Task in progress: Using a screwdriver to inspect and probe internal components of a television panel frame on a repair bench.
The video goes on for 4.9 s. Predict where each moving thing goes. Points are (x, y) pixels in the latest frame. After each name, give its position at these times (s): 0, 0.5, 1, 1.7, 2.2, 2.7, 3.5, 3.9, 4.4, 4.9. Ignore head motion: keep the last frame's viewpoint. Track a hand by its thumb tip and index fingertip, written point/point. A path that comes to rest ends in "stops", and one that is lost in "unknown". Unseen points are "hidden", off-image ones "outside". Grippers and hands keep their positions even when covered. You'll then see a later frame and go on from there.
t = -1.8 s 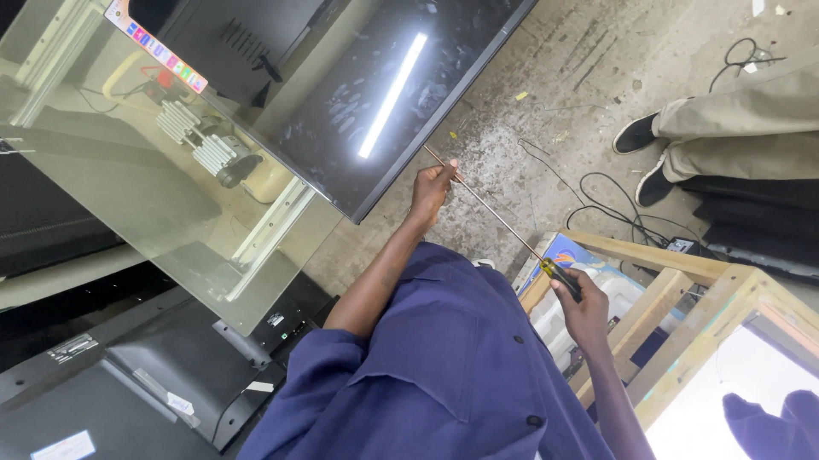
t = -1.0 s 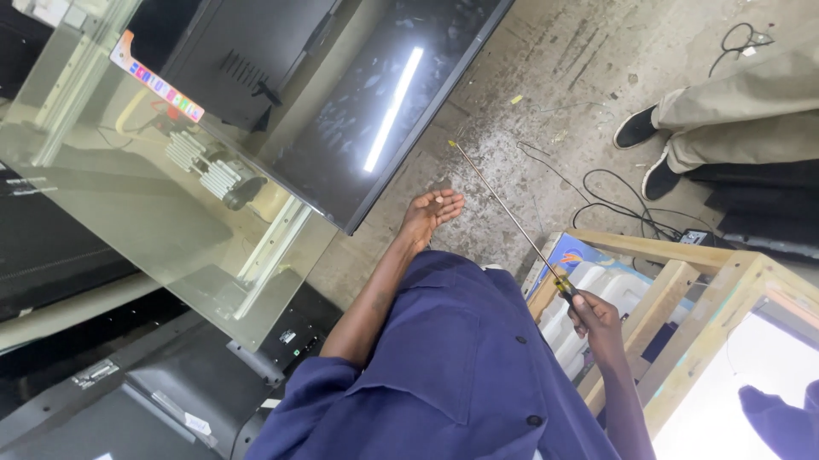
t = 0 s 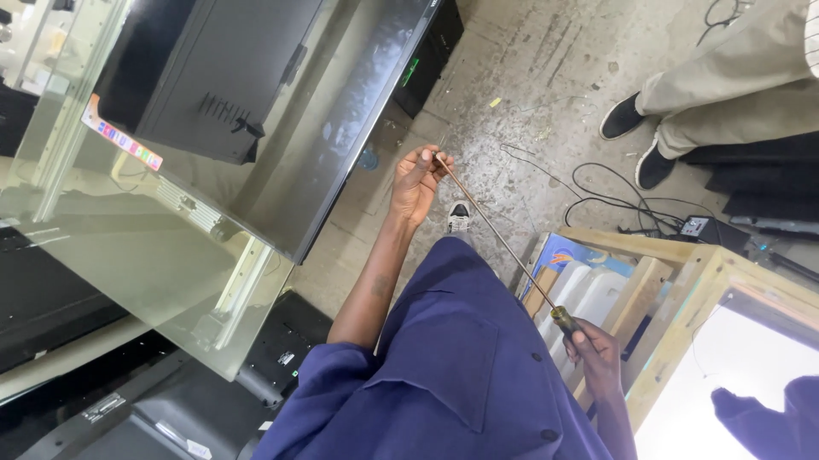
long screwdriver with yellow and black handle: (522, 264) (518, 185) (568, 132) (606, 76) (616, 57) (588, 65) (570, 62) (570, 62) (572, 67) (572, 59)
left hand: (429, 153)/(438, 149) (432, 74)/(440, 79) (469, 31)/(470, 45) outside/(488, 10) outside/(483, 6) outside/(471, 10) (455, 22)/(454, 17) (455, 21)/(453, 15) (458, 12)/(452, 16) (455, 14)/(451, 16)
right hand: (577, 332)/(559, 316) (574, 259)/(557, 255) (636, 190)/(611, 203) (673, 120)/(662, 123) (675, 93)/(673, 83) (644, 97)/(641, 92) (623, 89)/(625, 74) (626, 86)/(629, 72) (622, 88)/(621, 86) (637, 59)/(630, 85)

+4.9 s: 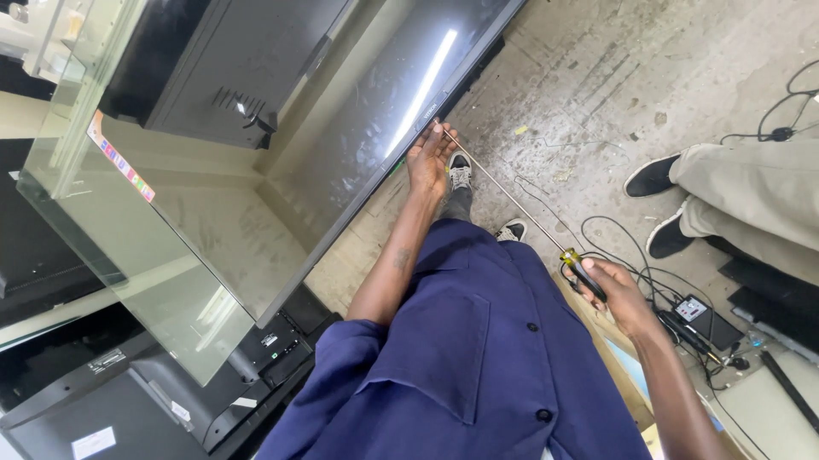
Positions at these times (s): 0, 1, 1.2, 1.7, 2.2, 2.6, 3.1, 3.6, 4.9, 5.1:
left hand: (439, 127)/(438, 122) (440, 127)/(438, 125) (440, 127)/(438, 127) (435, 126)/(437, 127) (441, 130)/(451, 125) (452, 138)/(460, 138) (456, 135)/(472, 135) (464, 130)/(464, 147) (418, 123)/(440, 117) (418, 124)/(438, 118)
right hand: (588, 260)/(574, 282) (577, 259)/(568, 281) (577, 257)/(558, 267) (567, 256)/(558, 276) (573, 254)/(561, 275) (551, 277)/(550, 268) (569, 245)/(557, 272) (565, 258)/(573, 250) (577, 249)/(560, 269) (566, 265)/(577, 248)

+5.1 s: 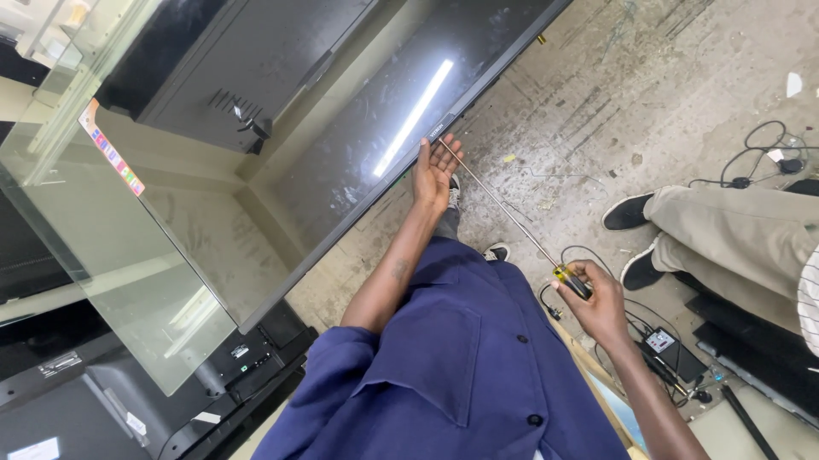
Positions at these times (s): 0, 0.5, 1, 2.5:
right hand: (557, 284)/(567, 268) (561, 276)/(569, 264) (563, 274)/(558, 273) (561, 271)/(540, 272)

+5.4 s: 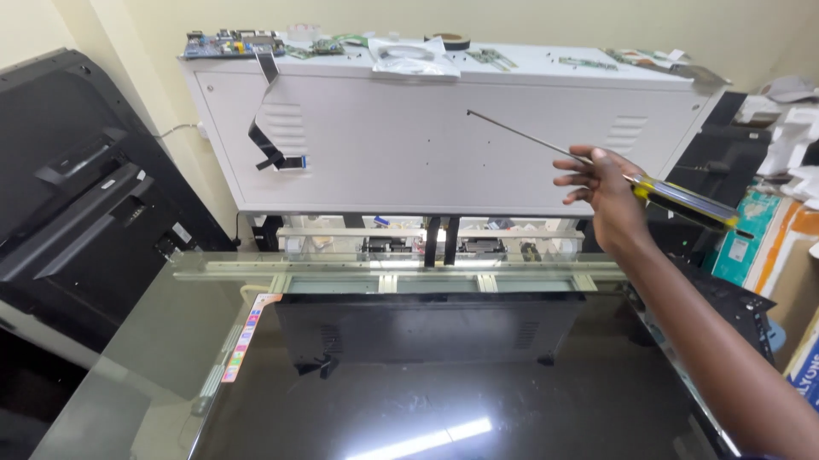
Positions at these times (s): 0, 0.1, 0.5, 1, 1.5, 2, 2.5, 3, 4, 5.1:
long screwdriver with yellow and black handle: (612, 171) (627, 235) outside outside outside outside outside outside outside outside
right hand: (599, 154)/(574, 149) (612, 217)/(583, 213) outside outside outside outside outside outside outside outside

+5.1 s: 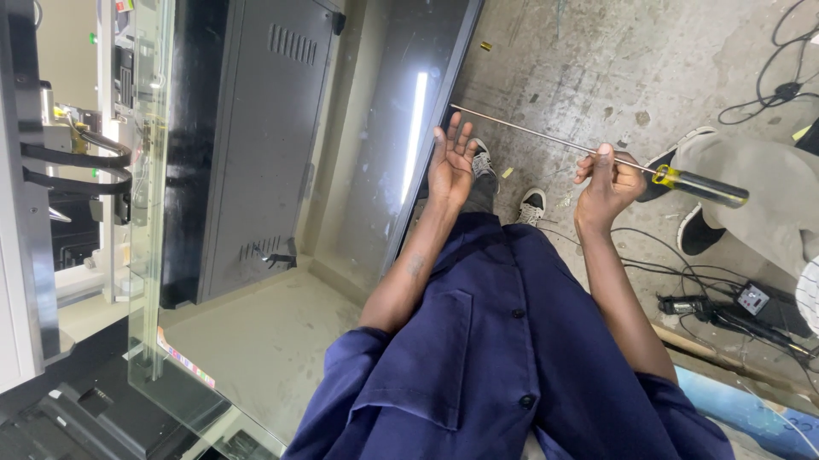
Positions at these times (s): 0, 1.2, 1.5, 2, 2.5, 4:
long screwdriver with yellow and black handle: (612, 158) (614, 157) (610, 156) (610, 158) (648, 174) (588, 154)
left hand: (437, 130)/(451, 120) (437, 116)/(460, 104) (437, 116)/(460, 102) (434, 116)/(454, 103) (428, 118)/(445, 102) (444, 107)/(461, 99)
right hand: (605, 144)/(591, 152) (600, 152)/(597, 148) (597, 147)/(591, 147) (597, 149)/(592, 148) (640, 164)/(627, 166) (601, 155)/(594, 157)

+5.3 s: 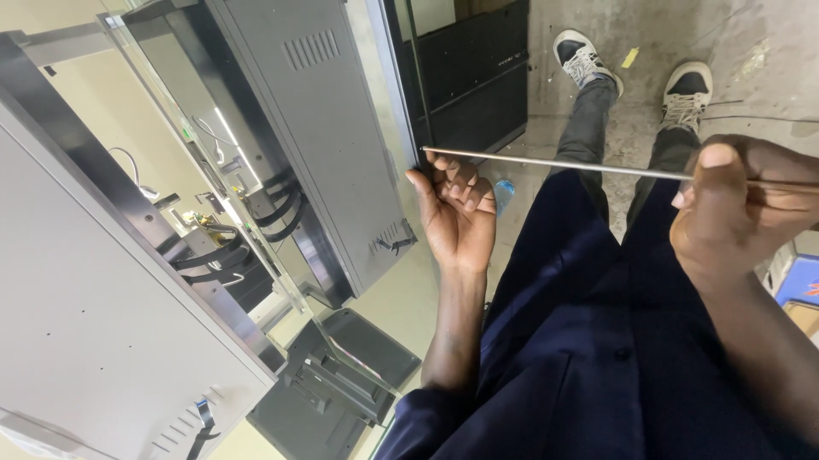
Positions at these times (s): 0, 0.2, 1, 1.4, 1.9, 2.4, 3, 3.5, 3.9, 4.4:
long screwdriver with yellow and black handle: (691, 178) (707, 179) (726, 196) (730, 162) (724, 156) (715, 172) (720, 173) (710, 179) (714, 183) (702, 189)
left hand: (411, 174)/(429, 156) (427, 172)/(451, 139) (475, 148)/(498, 135) (473, 147)/(497, 130) (483, 138)/(510, 121) (488, 143)/(512, 127) (482, 144)/(516, 122) (475, 142)/(513, 123) (472, 138)/(513, 119) (470, 135)/(511, 120)
right hand: (715, 137)/(686, 197) (718, 142)/(690, 221) outside outside outside outside outside outside outside outside

